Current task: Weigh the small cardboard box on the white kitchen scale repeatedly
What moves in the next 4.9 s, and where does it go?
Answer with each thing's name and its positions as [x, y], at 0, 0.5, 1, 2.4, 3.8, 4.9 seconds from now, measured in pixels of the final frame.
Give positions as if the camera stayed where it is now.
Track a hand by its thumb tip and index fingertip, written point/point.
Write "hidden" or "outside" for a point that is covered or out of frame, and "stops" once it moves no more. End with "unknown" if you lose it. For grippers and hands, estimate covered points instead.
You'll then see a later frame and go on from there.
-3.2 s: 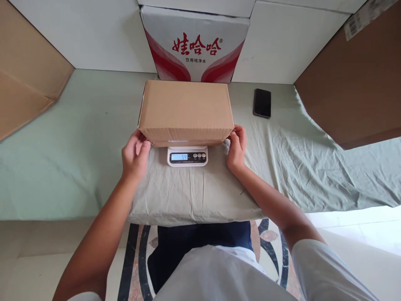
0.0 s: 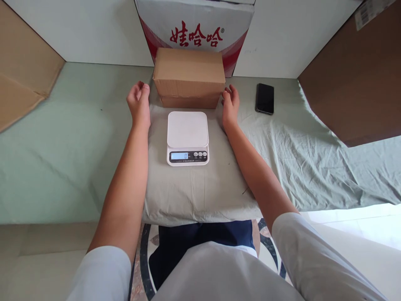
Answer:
small brown cardboard box: [189, 77] [189, 77] [189, 78] [189, 78] [187, 77] [189, 103]
right hand: [226, 89]/[226, 82] [222, 89]/[222, 81] [213, 93]/[214, 82] [207, 96]/[212, 85] [203, 95]/[209, 84] [218, 141]/[221, 115]

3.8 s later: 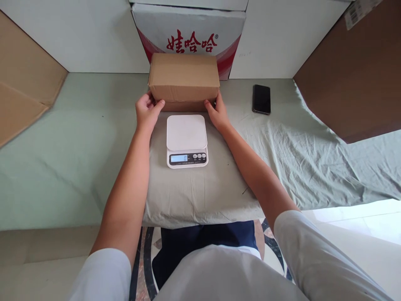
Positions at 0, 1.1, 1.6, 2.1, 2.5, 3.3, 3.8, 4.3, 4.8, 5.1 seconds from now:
small brown cardboard box: [184, 82] [187, 107] [185, 111] stops
left hand: [168, 100]/[158, 93] [157, 139]/[151, 133] [156, 141]/[150, 133] [158, 141]/[148, 133] [157, 143]/[146, 133] [154, 142]/[143, 131] [146, 139]/[136, 127] [123, 134]/[128, 126] stops
right hand: [201, 98]/[206, 87] [216, 142]/[218, 117] [214, 143]/[216, 119] [214, 141]/[218, 117] [214, 141]/[220, 117] [218, 144]/[230, 113] [235, 133]/[234, 115] [236, 129]/[235, 127] [233, 132]/[234, 130] [233, 131]/[234, 130]

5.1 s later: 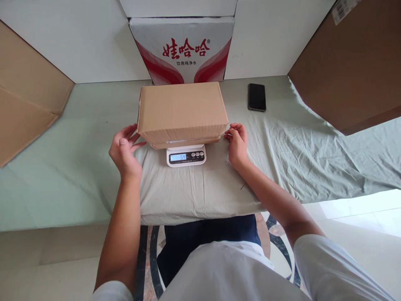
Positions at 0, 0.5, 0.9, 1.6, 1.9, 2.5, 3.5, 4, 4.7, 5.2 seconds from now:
small brown cardboard box: [182, 114] [182, 114] [185, 110] [181, 80] [182, 87] [182, 89] [181, 89] [181, 89] [179, 82] [180, 103]
left hand: [124, 136]/[130, 128] [149, 140]/[149, 131] [155, 139]/[152, 135] [162, 97]/[152, 91] [164, 102]/[156, 95] [163, 101]/[156, 95] [163, 105]/[158, 98] [167, 106]/[158, 97] [164, 104]/[151, 93] [158, 134]/[147, 123]
right hand: [230, 129]/[231, 128] [224, 134]/[219, 119] [213, 137]/[217, 116] [197, 101]/[208, 83] [199, 107]/[208, 91] [200, 108]/[207, 92] [200, 109]/[207, 91] [197, 104]/[205, 91] [198, 99]/[204, 83] [209, 130]/[217, 100]

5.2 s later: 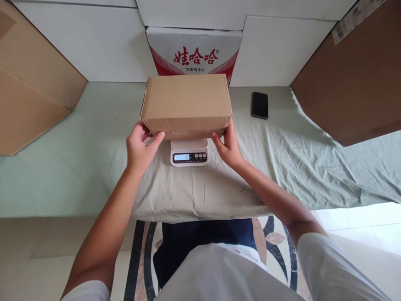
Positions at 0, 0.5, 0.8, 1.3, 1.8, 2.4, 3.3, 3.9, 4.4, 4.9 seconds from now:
small brown cardboard box: [187, 105] [188, 116] [189, 116] [187, 117] [188, 117] [188, 117] [188, 117] [188, 117] [192, 115] [191, 66]
left hand: [165, 133]/[155, 123] [166, 145]/[158, 135] [166, 145]/[158, 135] [168, 144]/[155, 128] [165, 144]/[152, 128] [127, 140]/[127, 127] [129, 138]/[132, 128] [154, 146]/[154, 127] [162, 144]/[155, 130] [155, 88]/[155, 84]
right hand: [213, 133]/[223, 106] [213, 144]/[216, 119] [211, 145]/[217, 120] [210, 145]/[215, 122] [217, 144]/[226, 117] [235, 134]/[235, 132] [234, 135]/[234, 133] [221, 146]/[222, 122] [219, 146]/[227, 118] unknown

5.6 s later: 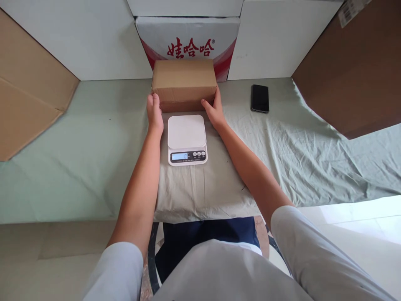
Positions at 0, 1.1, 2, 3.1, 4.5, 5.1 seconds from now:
small brown cardboard box: [184, 84] [185, 84] [183, 108] [183, 111] stops
right hand: [197, 98]/[208, 78] [199, 100]/[209, 82] [212, 142]/[216, 120] [212, 143]/[218, 118] [241, 123]/[239, 127] [240, 123]/[238, 129]

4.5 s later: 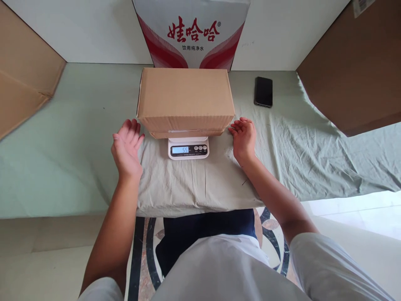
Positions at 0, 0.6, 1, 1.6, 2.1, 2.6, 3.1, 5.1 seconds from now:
small brown cardboard box: [185, 102] [185, 102] [185, 102] [185, 102] [185, 102] [187, 103] [188, 103] [187, 73]
left hand: [108, 132]/[132, 118] [112, 132]/[131, 118] [112, 131]/[129, 118] [116, 130]/[131, 118] [126, 134]/[134, 118] [152, 139]/[148, 114] [160, 138]/[157, 116] [138, 84]/[149, 79]
right hand: [245, 117]/[242, 121] [244, 117]/[241, 123] [242, 118]/[240, 123] [241, 118]/[239, 122] [237, 122]/[233, 121] [226, 131]/[226, 111] [219, 132]/[219, 114] [214, 82]/[227, 70]

